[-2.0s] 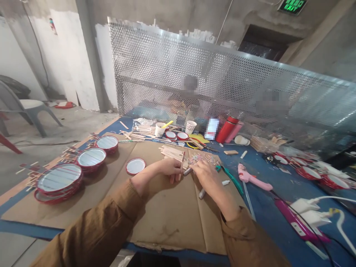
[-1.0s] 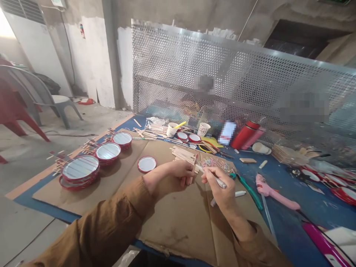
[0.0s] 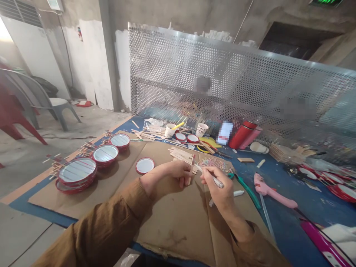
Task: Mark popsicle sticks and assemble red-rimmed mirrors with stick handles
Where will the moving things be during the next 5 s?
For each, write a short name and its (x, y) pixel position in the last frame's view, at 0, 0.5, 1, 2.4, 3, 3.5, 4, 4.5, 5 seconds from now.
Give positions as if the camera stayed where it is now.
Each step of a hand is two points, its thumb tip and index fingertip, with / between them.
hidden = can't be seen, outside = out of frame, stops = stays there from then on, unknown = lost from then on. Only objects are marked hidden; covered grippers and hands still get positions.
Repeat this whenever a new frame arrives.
white marker with grey end: (212, 177) (209, 178) (214, 175) (227, 168) stops
white marker with red end: (237, 194) (237, 194) (237, 194) (237, 194) (231, 203) (213, 177) (206, 178) (216, 178) (236, 175)
right hand: (205, 170)/(202, 172) (201, 172)/(198, 172) (206, 169)/(205, 171) (260, 163)/(257, 161) (240, 196)/(233, 196) (205, 169)/(203, 167) (200, 169)/(199, 172) (209, 168)/(208, 170) (229, 171)/(227, 172)

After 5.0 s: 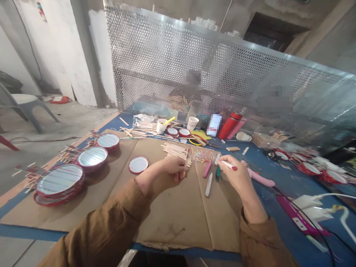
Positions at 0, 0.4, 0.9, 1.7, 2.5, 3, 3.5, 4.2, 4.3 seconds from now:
white marker with red end: (227, 165) (225, 176) (236, 181) stops
white marker with grey end: (209, 185) (209, 185) (205, 188) (202, 172) stops
right hand: (220, 161)/(218, 162) (228, 173)/(215, 172) (211, 180)/(206, 184) (196, 167)/(194, 169) stops

